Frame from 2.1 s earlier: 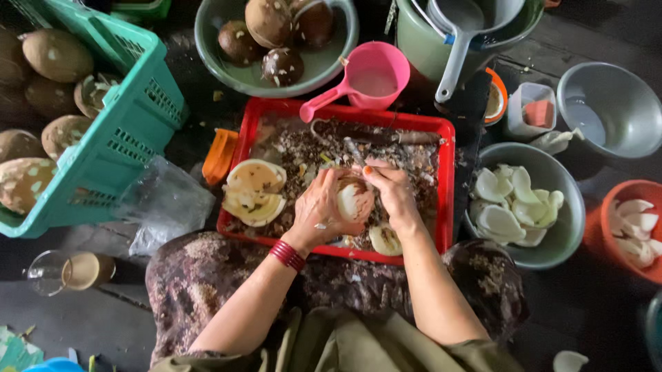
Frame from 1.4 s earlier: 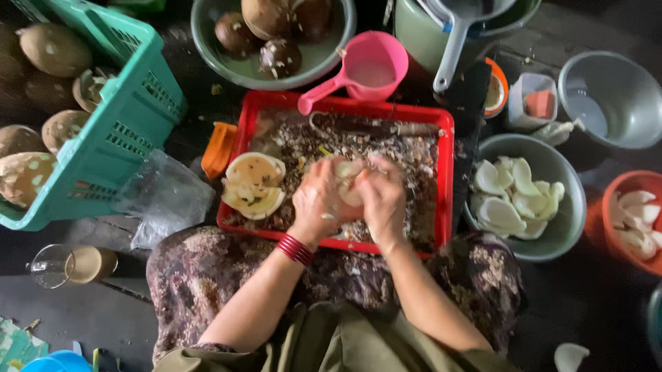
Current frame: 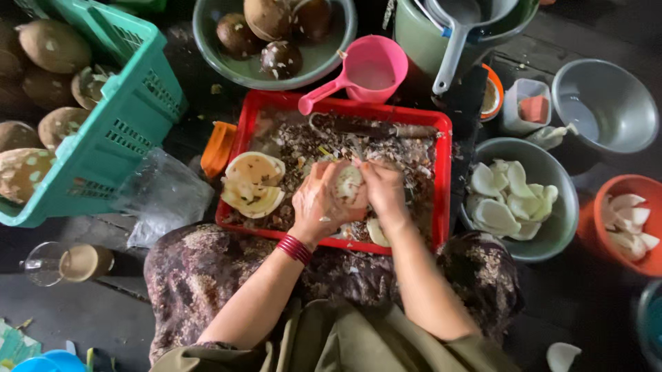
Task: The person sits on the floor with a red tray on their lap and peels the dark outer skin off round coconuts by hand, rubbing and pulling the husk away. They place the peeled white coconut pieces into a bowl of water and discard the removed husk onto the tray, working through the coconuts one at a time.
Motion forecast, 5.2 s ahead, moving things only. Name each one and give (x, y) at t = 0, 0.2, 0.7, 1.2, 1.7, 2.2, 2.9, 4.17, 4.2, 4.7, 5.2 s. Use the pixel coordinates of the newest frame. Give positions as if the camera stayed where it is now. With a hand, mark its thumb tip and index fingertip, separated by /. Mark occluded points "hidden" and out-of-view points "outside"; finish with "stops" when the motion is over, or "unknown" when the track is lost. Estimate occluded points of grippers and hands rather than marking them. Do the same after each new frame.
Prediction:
peeled white coconut (whole, then larger half): (350, 187) (346, 188) (345, 192) (345, 189) (300, 168) (304, 175) (313, 181) (312, 174) (312, 175) (308, 168) (303, 177)
dark-handled metal peeler: (358, 155) (361, 158) (367, 165) (379, 160) (359, 185) (372, 200) (390, 220) stops
large wooden-handled knife: (385, 130) (385, 130) (385, 130) (385, 130) (385, 130) (375, 132) (397, 143) (357, 207) (335, 194) (328, 190) (328, 186)
left hand: (359, 210)/(344, 164) (364, 214)/(346, 168) (359, 226)/(337, 165) (354, 223)/(338, 161) (265, 167)/(291, 152) (268, 169)/(297, 153) (274, 169)/(312, 158) (288, 176)/(295, 157) (289, 176)/(296, 157) (296, 172)/(294, 147) (256, 156)/(308, 154)
right hand: (356, 164)/(348, 163) (357, 175)/(357, 173) (375, 175)/(360, 173) (382, 168)/(368, 168) (365, 192)/(367, 187) (396, 138)/(394, 122) (402, 162)/(414, 151) (337, 213)/(344, 212) (330, 212)/(340, 212) (327, 220)/(323, 215) (344, 223)/(338, 217)

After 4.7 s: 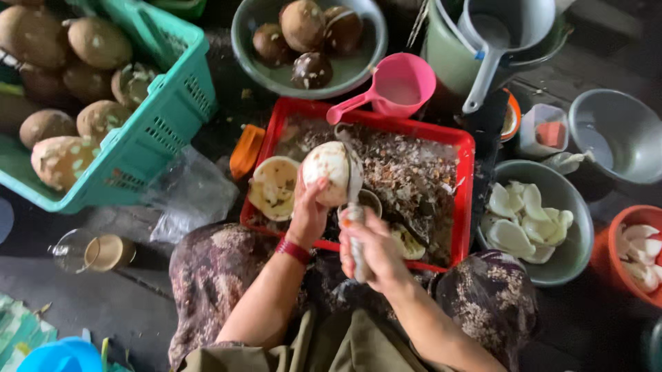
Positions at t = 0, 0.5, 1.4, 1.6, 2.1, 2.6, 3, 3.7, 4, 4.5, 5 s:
peeled white coconut (whole, then larger half): (331, 174) (323, 182) (319, 156) (321, 176) (333, 181) (328, 178) (351, 193) (354, 205) (311, 176) (356, 201) (310, 165)
smaller white coconut half: hidden hidden hidden hidden hidden hidden hidden (385, 201) (409, 188) (392, 224) (385, 163)
large wooden-handled knife: (354, 196) (355, 191) (363, 184) (362, 199) (342, 187) (432, 172) (440, 177) stops
left hand: (320, 177)/(318, 152) (280, 158)/(330, 160) (287, 177)/(299, 144) (306, 177)/(315, 147) (311, 189)/(323, 156) (315, 175)/(318, 160) (370, 213)/(346, 169) (350, 212)/(352, 185) (296, 179)/(308, 157) (344, 212)/(345, 172) (298, 173)/(301, 140)
right hand: (349, 225)/(345, 221) (367, 230)/(360, 223) (369, 225)/(368, 231) (376, 226)/(371, 228) (360, 220)/(372, 221) (415, 205)/(436, 181) (349, 229)/(360, 169) (394, 206)/(377, 179) (433, 182)/(412, 170) (390, 207)/(388, 183) (376, 162)/(368, 137)

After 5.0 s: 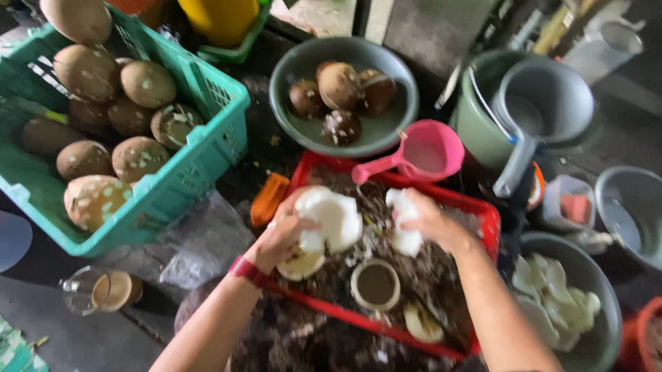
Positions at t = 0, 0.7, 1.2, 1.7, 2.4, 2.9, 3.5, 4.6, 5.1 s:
peeled white coconut (whole, then larger half): (329, 218) (334, 137) (341, 145) (345, 148) (347, 128) (387, 167) (545, 279) (561, 292) (561, 292)
smaller white coconut half: (404, 222) hidden hidden (377, 98) (420, 159) (414, 155) (534, 286) hidden hidden
left hand: (317, 225)/(323, 191) (319, 132)/(312, 115) (339, 147)/(322, 140) (339, 136)/(331, 126) (338, 127)/(332, 107) (375, 163)/(371, 149) (408, 260)/(411, 252) unknown
right hand: (395, 221)/(390, 194) (374, 120)/(378, 120) (382, 108)/(384, 101) (382, 95)/(379, 79) (418, 152)/(423, 147) (404, 156)/(418, 142) (550, 282)/(542, 268) (522, 261)/(525, 254) (519, 267)/(525, 258)

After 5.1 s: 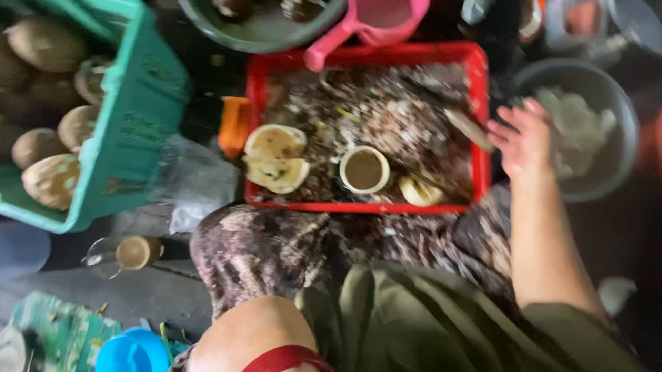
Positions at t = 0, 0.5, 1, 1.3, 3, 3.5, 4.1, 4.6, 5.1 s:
dark-handled metal peeler: (419, 178) (419, 178) (419, 178) (420, 132) (420, 123) (409, 124) (406, 126) (418, 109) (382, 129)
brown unpeeled coconut: outside outside outside outside outside outside outside (339, 128) (367, 166)
right hand: (518, 109)/(525, 97) (422, 152)/(419, 144) (444, 150)/(429, 147) (439, 141)/(425, 139) (429, 144)/(422, 145) (421, 147)/(415, 150) (419, 147)/(413, 149) (423, 128)/(413, 128) (393, 147)/(382, 139)

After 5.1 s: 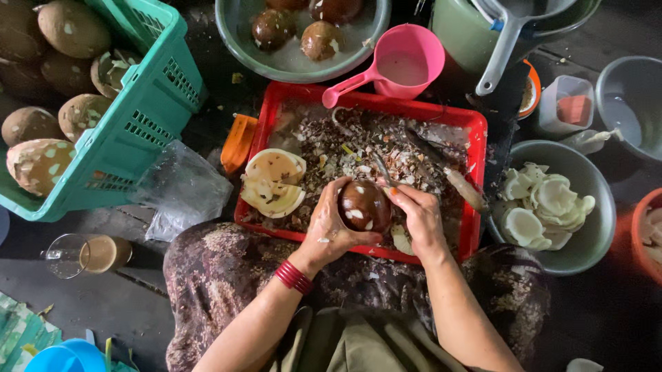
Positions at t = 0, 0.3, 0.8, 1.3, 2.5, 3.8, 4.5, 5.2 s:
dark-handled metal peeler: (385, 174) (382, 171) (379, 178) (361, 181) (383, 166) (379, 173) hidden hidden
brown unpeeled coconut: (364, 207) (365, 204) (365, 198) (361, 202) (368, 199) (365, 195) stops
left hand: (378, 239)/(348, 176) (380, 238)/(359, 170) (374, 222)/(362, 172) (375, 226)/(359, 177) (376, 227)/(370, 176) (378, 221)/(373, 173) (377, 222)/(371, 169) (378, 211)/(369, 166)
right hand: (392, 192)/(382, 183) (389, 189)/(379, 181) (379, 193)/(378, 178) (371, 196)/(370, 179) (380, 186)/(375, 177) (382, 193)/(376, 180) stops

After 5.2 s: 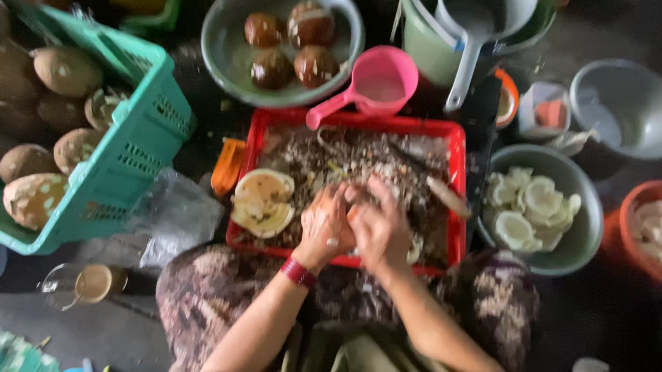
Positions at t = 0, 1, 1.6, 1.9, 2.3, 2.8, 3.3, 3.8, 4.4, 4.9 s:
dark-handled metal peeler: hidden (363, 183) (381, 184) (368, 179) (365, 185) (377, 188) (335, 206) (364, 182) (370, 182) (332, 203)
left hand: (367, 226)/(355, 184) (365, 238)/(353, 190) (365, 238)/(352, 180) (365, 238)/(350, 186) (363, 236)/(353, 186) (369, 242)/(352, 183) (367, 222)/(351, 183) (369, 231)/(354, 190) (369, 240)/(355, 183) (367, 218)/(354, 182)
right hand: (367, 211)/(365, 201) (363, 193)/(360, 191) (375, 198)/(370, 192) (366, 198)/(362, 193) (362, 198)/(363, 187) (379, 198)/(373, 191) (364, 205)/(362, 194) (366, 201)/(365, 190) (378, 203)/(371, 202) (359, 208)/(359, 193)

